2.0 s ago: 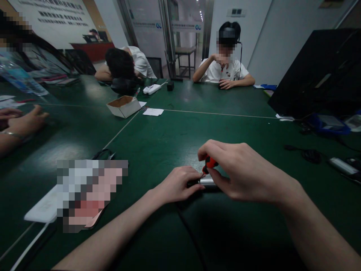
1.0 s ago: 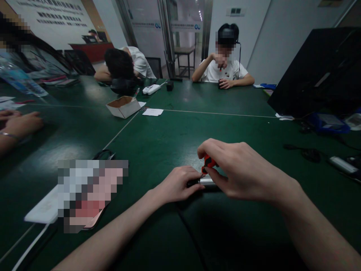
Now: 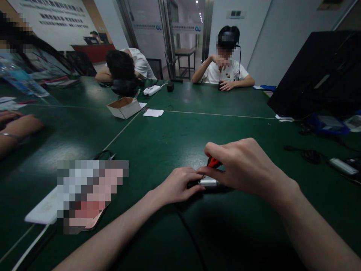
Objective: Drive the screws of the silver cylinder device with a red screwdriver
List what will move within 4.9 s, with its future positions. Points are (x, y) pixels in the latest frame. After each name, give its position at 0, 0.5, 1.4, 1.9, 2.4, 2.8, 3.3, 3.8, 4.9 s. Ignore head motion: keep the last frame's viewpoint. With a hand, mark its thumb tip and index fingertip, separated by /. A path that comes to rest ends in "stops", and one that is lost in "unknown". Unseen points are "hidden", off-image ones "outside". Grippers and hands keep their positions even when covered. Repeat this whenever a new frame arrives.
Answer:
right hand: (200, 170)/(212, 161) (210, 171)/(200, 160) (205, 174)/(197, 164) (202, 170)/(206, 166) (209, 170)/(200, 161) (198, 168)/(209, 160) (208, 170)/(200, 162) (203, 167)/(206, 160) (208, 171)/(201, 161)

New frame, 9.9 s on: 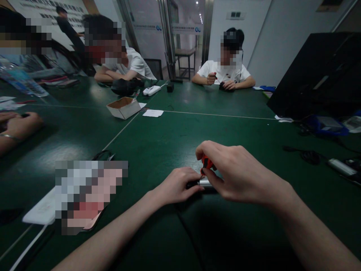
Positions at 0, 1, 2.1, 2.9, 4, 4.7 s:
red and black screwdriver: (206, 163) (206, 161) (206, 162) (206, 159) (206, 153) (208, 152)
left hand: (204, 189)/(203, 187) (204, 189)/(204, 186) (204, 188)/(203, 186) (203, 190)/(202, 182) (193, 190)/(200, 182) (196, 190)/(203, 179)
right hand: (207, 170)/(199, 162) (198, 166)/(202, 158) (205, 170)/(197, 160) (207, 165)/(201, 156) (203, 158)/(199, 145) (199, 153)/(200, 139)

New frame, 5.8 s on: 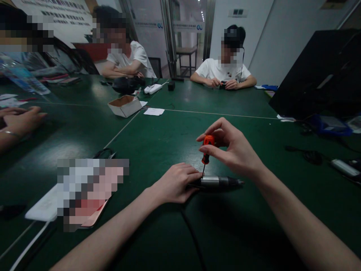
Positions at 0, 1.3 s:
right hand: (199, 150)/(206, 138) (201, 143)/(198, 137)

